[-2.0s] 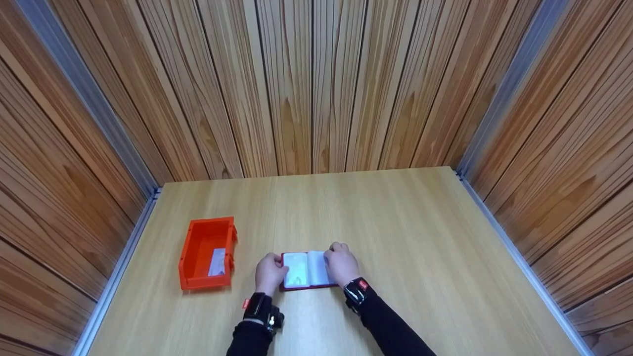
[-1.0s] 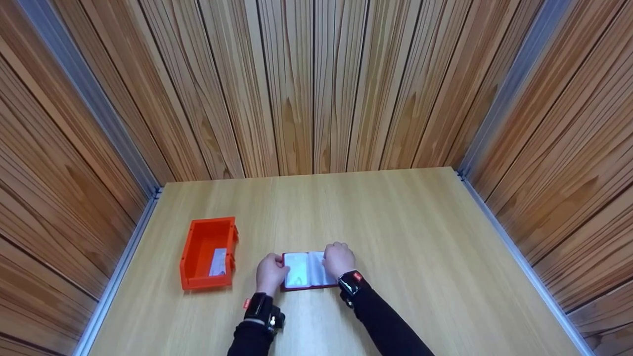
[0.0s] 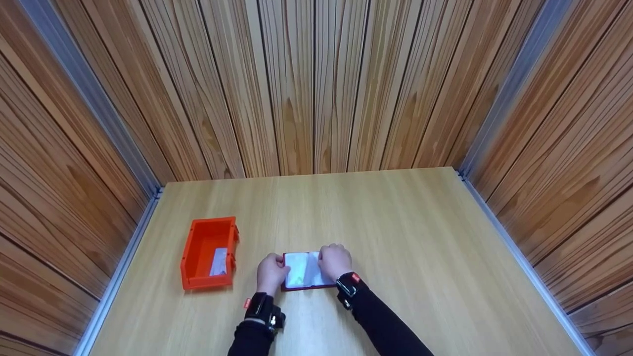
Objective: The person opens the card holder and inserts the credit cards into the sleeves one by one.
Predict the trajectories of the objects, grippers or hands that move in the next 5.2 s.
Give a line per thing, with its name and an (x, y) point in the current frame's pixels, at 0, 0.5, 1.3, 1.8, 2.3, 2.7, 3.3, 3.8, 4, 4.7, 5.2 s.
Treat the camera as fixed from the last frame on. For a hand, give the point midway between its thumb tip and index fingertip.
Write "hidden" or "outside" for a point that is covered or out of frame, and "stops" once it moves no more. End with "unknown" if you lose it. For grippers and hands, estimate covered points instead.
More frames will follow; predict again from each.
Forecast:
left hand: (290, 265) (290, 265) (291, 258) (303, 269) (301, 271) (298, 267) (292, 265) (290, 267) (290, 267) (287, 264) (279, 249)

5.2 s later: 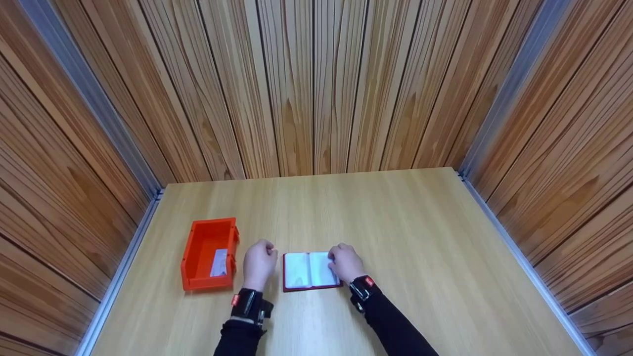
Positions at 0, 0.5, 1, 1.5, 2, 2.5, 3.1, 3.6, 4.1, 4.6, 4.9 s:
left hand: (279, 250) (253, 238) (228, 238) (219, 249) (220, 261) stops

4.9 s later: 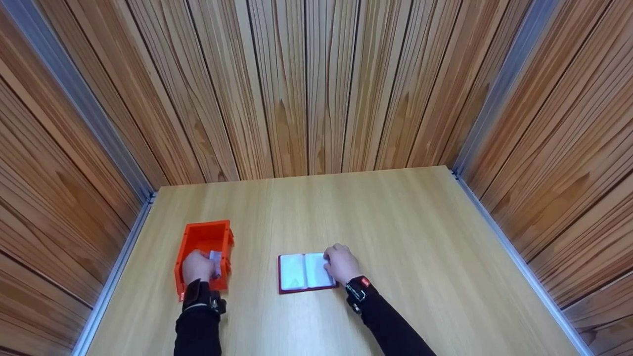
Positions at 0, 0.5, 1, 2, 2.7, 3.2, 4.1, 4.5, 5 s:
white credit card: (216, 261) (214, 254) (211, 242) (236, 229) (264, 239) (280, 244) (306, 254) (306, 254) (313, 257)
left hand: (214, 264) (208, 253) (207, 235) (232, 222) (259, 232) (275, 238) (300, 249) (299, 249) (287, 257)
right hand: (331, 263) (331, 263) (331, 263) (331, 263) (330, 263) (326, 255) (319, 248) (320, 248) (326, 251)

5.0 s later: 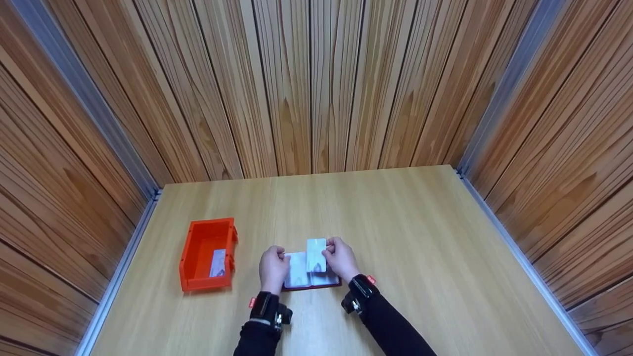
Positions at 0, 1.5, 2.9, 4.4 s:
white credit card: (316, 255) (315, 258) (310, 267) (299, 269)
left hand: (290, 255) (286, 267) stops
right hand: (330, 250) (328, 251) (324, 261) (311, 265)

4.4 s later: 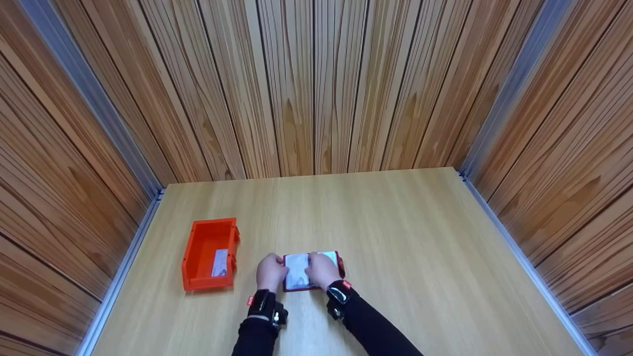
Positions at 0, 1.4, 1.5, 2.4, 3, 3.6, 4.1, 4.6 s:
left hand: (289, 267) (288, 268) (289, 268) (288, 268) (289, 268) (288, 263) (272, 244) (238, 236)
right hand: (313, 266) (329, 250) (331, 250) (340, 257) stops

